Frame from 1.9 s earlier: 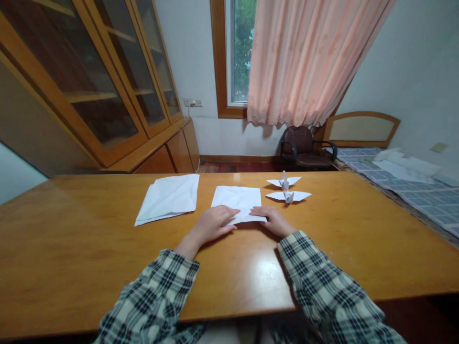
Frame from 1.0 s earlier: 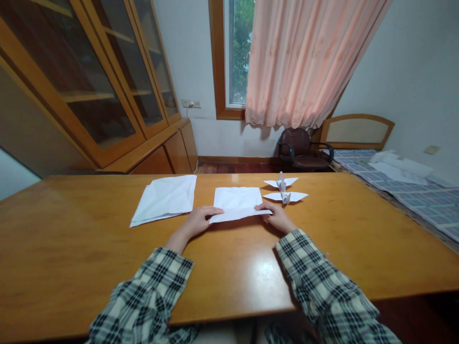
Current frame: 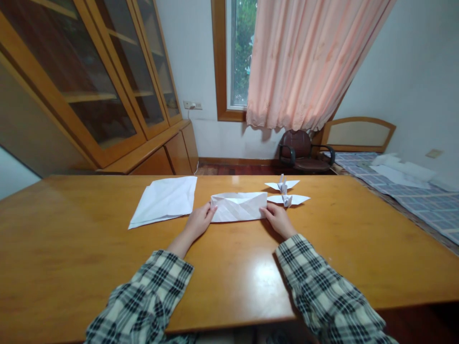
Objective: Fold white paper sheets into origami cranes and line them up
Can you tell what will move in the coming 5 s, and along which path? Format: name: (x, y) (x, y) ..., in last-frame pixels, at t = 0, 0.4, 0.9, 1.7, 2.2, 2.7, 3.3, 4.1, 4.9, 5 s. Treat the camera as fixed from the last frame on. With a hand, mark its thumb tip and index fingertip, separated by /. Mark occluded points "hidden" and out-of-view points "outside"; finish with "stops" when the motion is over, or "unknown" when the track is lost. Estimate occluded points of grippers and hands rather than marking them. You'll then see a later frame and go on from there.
left hand: (215, 208)/(215, 212) (217, 211)/(211, 194) (225, 215)/(231, 209) (239, 215)/(240, 209) (239, 215)/(239, 204) (238, 215)/(238, 203) (239, 214)/(237, 203) (236, 213)/(223, 200) (237, 220)/(242, 213) (240, 225)/(243, 213)
right hand: (262, 208)/(260, 213) (261, 210)/(263, 198) (257, 214)/(254, 209) (256, 213)/(255, 210) (243, 213)/(242, 202) (240, 211)/(240, 202) (239, 211)/(240, 201) (239, 211)/(241, 201) (245, 216)/(245, 208) (247, 220)/(244, 215)

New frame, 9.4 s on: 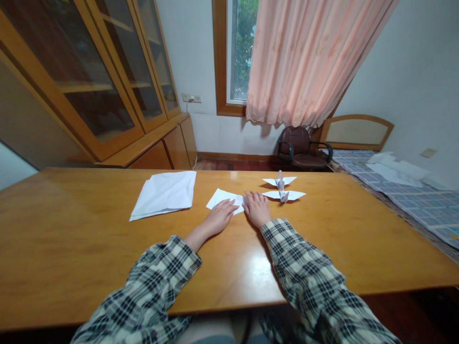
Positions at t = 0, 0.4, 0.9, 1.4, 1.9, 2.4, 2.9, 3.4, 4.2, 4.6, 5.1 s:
white origami paper sheet: (231, 198) (233, 198) (234, 200) (234, 200) (231, 198) (231, 196) (232, 198) (233, 204) (235, 207) stops
left hand: (232, 213)/(239, 208) (231, 213)/(239, 208) (231, 213)/(239, 208) (233, 215)/(238, 208) (233, 210)/(236, 204) (216, 195)/(220, 197) (221, 198)/(220, 195) (224, 204)/(214, 189) (225, 210)/(228, 207) (223, 210)/(229, 206) (218, 209)/(229, 205)
right hand: (244, 204)/(246, 191) (251, 202)/(253, 198) (259, 199)/(257, 200) (252, 202)/(256, 206) (255, 194)/(253, 204) (253, 195)/(249, 191) (249, 199)/(250, 188) (249, 200)/(247, 200) (251, 203)/(247, 203) (258, 206)/(247, 202) (252, 211)/(243, 209)

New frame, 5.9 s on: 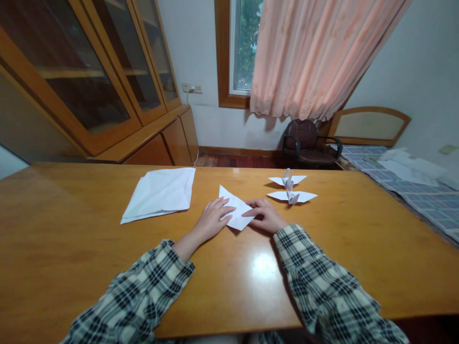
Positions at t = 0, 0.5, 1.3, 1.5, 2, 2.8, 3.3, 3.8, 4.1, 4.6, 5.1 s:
left hand: (230, 216)/(235, 210) (231, 211)/(231, 213) (231, 215)/(227, 218) (230, 215)/(229, 213) (228, 213)/(236, 208) stops
right hand: (247, 221)/(243, 216) (250, 209)/(249, 210) (255, 203)/(259, 211) (253, 204)/(258, 211) (253, 205)/(259, 211) (251, 210)/(256, 206) (241, 210)/(251, 204) (246, 210)/(251, 202) (255, 208)/(254, 201) (262, 207)/(258, 202) (248, 208)/(254, 209)

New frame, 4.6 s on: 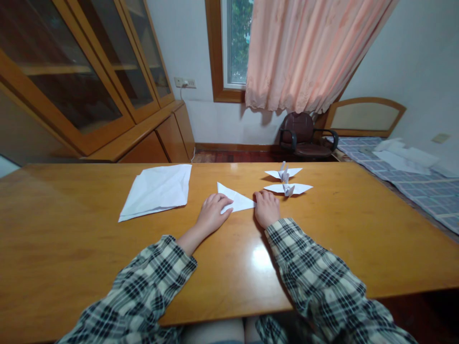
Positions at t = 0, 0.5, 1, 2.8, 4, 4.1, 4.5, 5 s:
white origami paper sheet: (234, 199) (233, 199) (231, 196) (237, 201) (243, 199) (243, 199) (241, 196) (233, 203)
left hand: (230, 209)/(233, 204) (231, 211)/(232, 204) (229, 206)/(217, 182) (229, 205)/(231, 206) (230, 200)/(226, 186) (235, 206)/(227, 185) (239, 210)/(232, 190) (230, 199)/(230, 205)
right hand: (258, 201)/(254, 196) (245, 203)/(251, 203) (246, 200)/(248, 203) (245, 203)/(240, 205) (241, 200)/(243, 203) (242, 199)/(243, 201) (237, 204)/(241, 201) (239, 206)/(238, 189)

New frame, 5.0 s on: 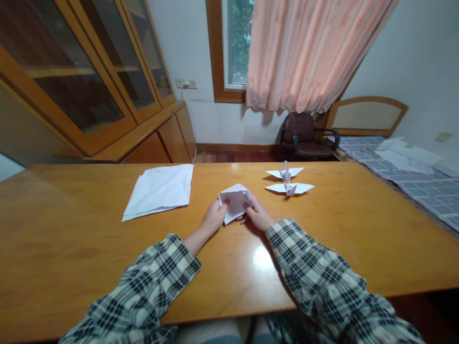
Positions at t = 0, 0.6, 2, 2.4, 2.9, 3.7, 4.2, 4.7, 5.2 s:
white origami paper sheet: (235, 203) (232, 200) (232, 200) (230, 201) (239, 213) (237, 210) (238, 204) (232, 195) (234, 193)
left hand: (232, 199)/(232, 205) (231, 196)/(236, 198) (223, 189)/(228, 193) (221, 190)/(225, 192) (233, 199)/(234, 198) (228, 194)/(232, 202) (231, 197)/(234, 201) (226, 193)/(229, 198) (234, 199)/(233, 202)
right hand: (241, 206)/(240, 189) (244, 209)/(236, 191) (245, 208)/(235, 198) (247, 210)/(237, 202) (248, 194)/(245, 200) (245, 197)/(244, 207) (248, 195)/(245, 203) (246, 196)/(246, 204) (249, 193)/(249, 203)

